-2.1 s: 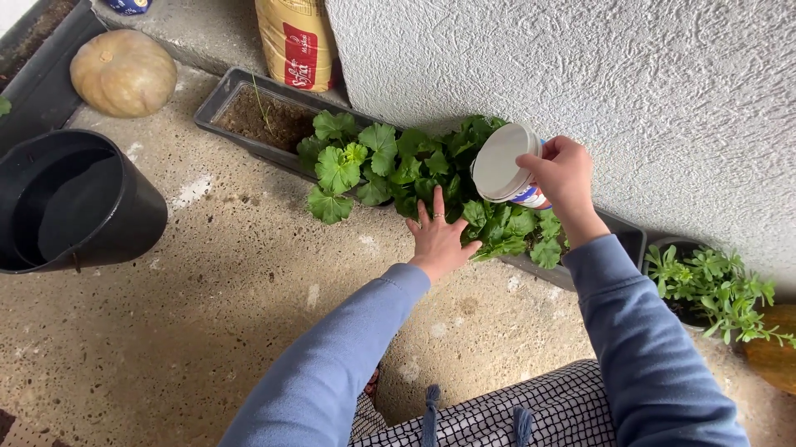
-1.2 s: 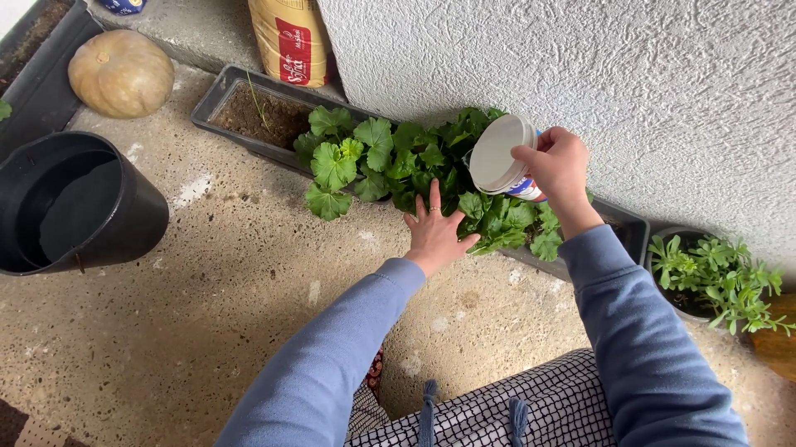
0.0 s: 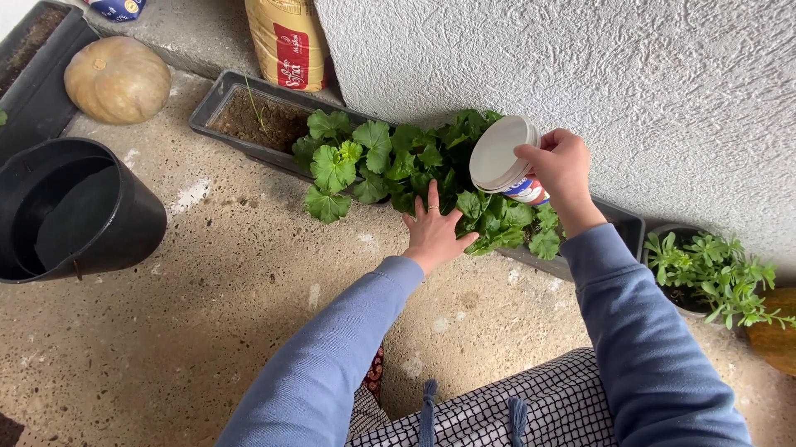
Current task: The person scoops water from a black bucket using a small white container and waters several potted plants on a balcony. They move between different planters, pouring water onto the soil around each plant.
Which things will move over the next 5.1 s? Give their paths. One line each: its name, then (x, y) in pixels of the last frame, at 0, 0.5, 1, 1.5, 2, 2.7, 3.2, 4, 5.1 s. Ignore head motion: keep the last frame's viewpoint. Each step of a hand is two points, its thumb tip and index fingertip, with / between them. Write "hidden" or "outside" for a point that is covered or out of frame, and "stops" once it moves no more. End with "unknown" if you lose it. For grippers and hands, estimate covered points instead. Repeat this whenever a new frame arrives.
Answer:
small white plastic tub with blue and red label: (511, 160) (508, 161) (504, 161) (513, 160) (509, 160) (510, 159) (507, 159) (509, 159) (550, 169)
left hand: (474, 237)/(462, 207) (472, 236)/(460, 206) (472, 236)/(460, 207) (472, 236)/(459, 207) (472, 235)/(459, 207) (472, 235)/(459, 207) (470, 236)/(458, 206) (471, 234)/(458, 205) (474, 218)/(462, 193)
right hand: (522, 150)/(536, 153) (517, 150)/(532, 152) (510, 152)/(526, 153) (521, 148)/(538, 153) (517, 151)/(533, 154) (515, 149)/(533, 153) (512, 152)/(529, 154) (513, 149)/(530, 153) (558, 161)/(574, 162)

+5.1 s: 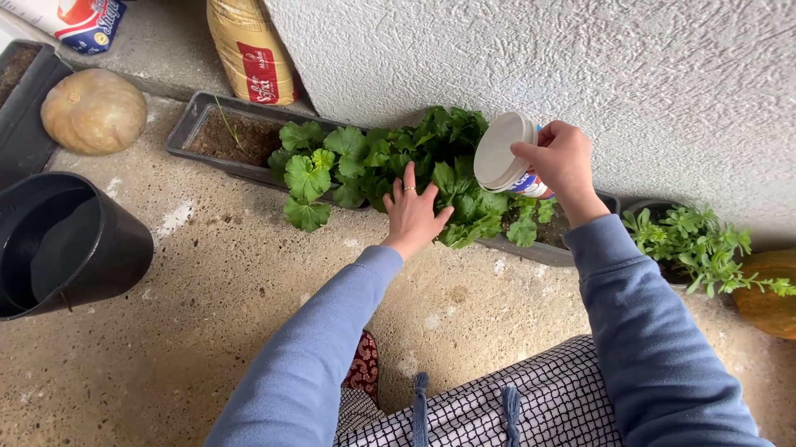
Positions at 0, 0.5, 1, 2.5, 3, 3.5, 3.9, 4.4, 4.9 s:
small white plastic tub with blue and red label: (515, 156) (542, 156) (525, 160) (576, 170) (446, 142) (349, 115) (344, 104) (329, 98) (339, 106)
left hand: (449, 212)/(435, 189) (488, 210)/(483, 167) (477, 228)/(476, 207) (477, 209)/(475, 193) (328, 191)/(321, 173) (299, 129)/(277, 121) (333, 130)/(325, 128) (324, 187)/(330, 185) (319, 188)/(324, 180)
right hand: (521, 148)/(537, 147) (549, 147)/(567, 149) (523, 156)/(545, 155) (604, 154)/(610, 161) (476, 134)/(483, 141) (369, 110)/(379, 110) (361, 101)/(374, 101) (339, 99)/(353, 98) (338, 117)/(354, 112)

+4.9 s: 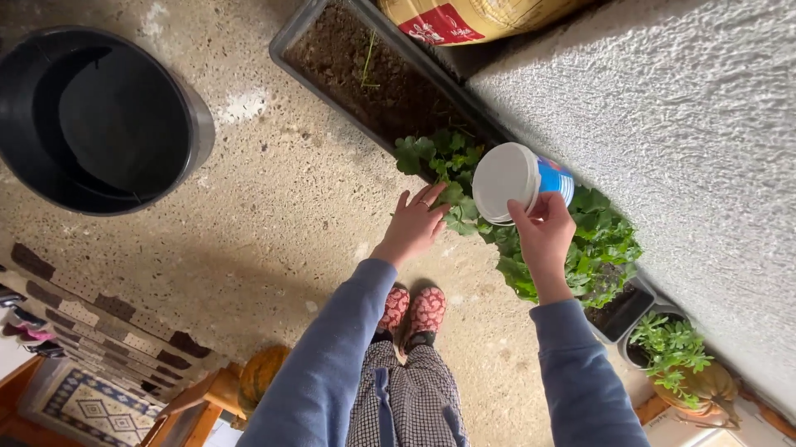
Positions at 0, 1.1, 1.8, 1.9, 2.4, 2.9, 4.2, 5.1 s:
small white plastic tub with blue and red label: (520, 184) (505, 171) (520, 167) (527, 172) (523, 200) (502, 186) (513, 177) (39, 74)
left hand: (442, 222)/(447, 207) (445, 231)/(442, 209) (432, 245)/(439, 213) (428, 246)/(436, 214) (405, 246)/(417, 215) (381, 241)/(390, 207) (330, 213)/(336, 179) outside
right hand: (514, 203)/(532, 205) (488, 189)/(507, 188) (506, 182)/(525, 186) (513, 185)/(530, 192) (502, 208)/(520, 215) (475, 198)/(492, 202) (484, 192)/(502, 201) (6, 127)/(15, 125)

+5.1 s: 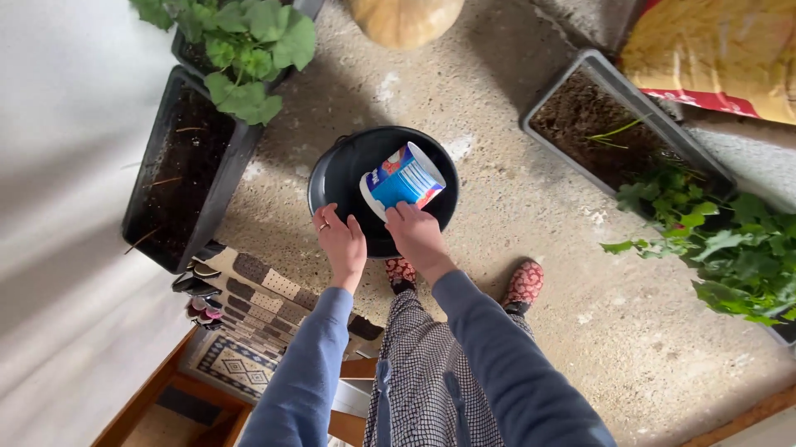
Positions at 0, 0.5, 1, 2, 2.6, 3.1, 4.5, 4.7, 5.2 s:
small white plastic tub with blue and red label: (403, 181) (394, 170) (391, 179) (427, 216) (591, 191) (583, 171) (676, 212) (695, 215) (697, 221)
left hand: (349, 219)/(335, 205) (343, 206)/(331, 192) (347, 208)/(337, 194) (357, 182)/(356, 176) (501, 180)/(497, 172) (519, 186)/(515, 179) (679, 228)/(674, 198) (686, 242)/(689, 209) (686, 249)/(682, 216)
right hand: (384, 222)/(393, 221) (379, 202)/(379, 205) (392, 198)/(397, 189) (447, 245)/(450, 233) (594, 224)/(598, 219) (585, 202)/(587, 202) (672, 241)/(669, 245) (692, 243)/(685, 248) (695, 247)/(684, 249)

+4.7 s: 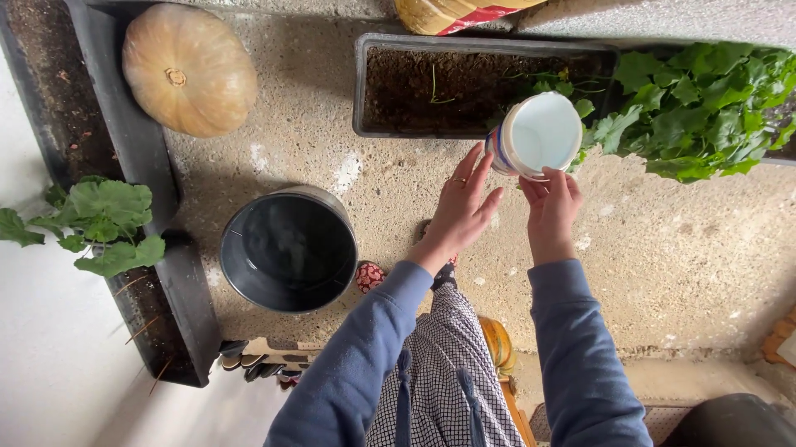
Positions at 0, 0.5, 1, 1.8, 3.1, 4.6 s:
small white plastic tub with blue and red label: (536, 135) (546, 137) (518, 136) (415, 143) (430, 140) (459, 151)
left hand: (502, 187)/(494, 150) (505, 194)/(495, 159) (474, 191)/(463, 161) (394, 178)/(382, 156) (399, 179)/(388, 156) (411, 181)/(400, 162)
right hand: (545, 165)/(549, 170) (553, 166)/(555, 168) (525, 165)/(528, 171) (424, 171)/(431, 171) (441, 164)/(447, 168) (470, 175)/(475, 177)

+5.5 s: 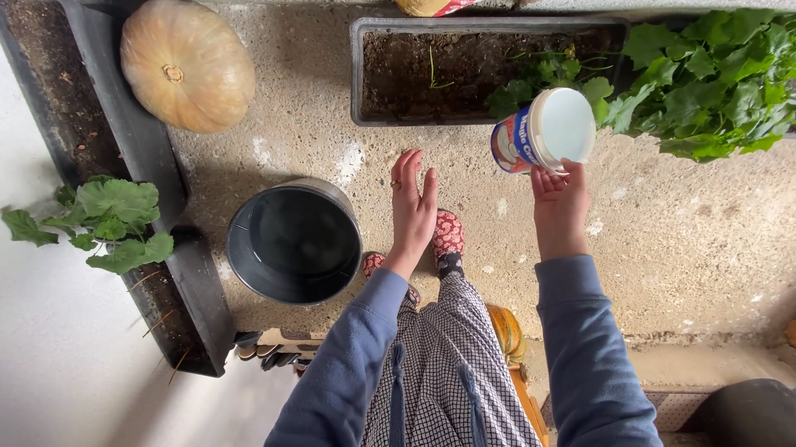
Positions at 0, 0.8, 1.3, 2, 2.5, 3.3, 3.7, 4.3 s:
small white plastic tub with blue and red label: (545, 132) (520, 125) (459, 132) (402, 138) (412, 133) (519, 132) (551, 137) (559, 137)
left hand: (432, 170)/(423, 151) (423, 171)/(415, 152) (407, 173)/(401, 156) (382, 174)/(375, 156) (384, 173)/(379, 155) (406, 178)/(399, 159) (417, 180)/(409, 162) (415, 179)/(409, 162)
right hand: (562, 159)/(559, 161) (534, 151)/(533, 156) (475, 152)/(478, 157) (416, 158)/(422, 163) (428, 149)/(434, 151) (540, 151)/(538, 160) (577, 156)/(572, 165) (590, 153)/(583, 165)

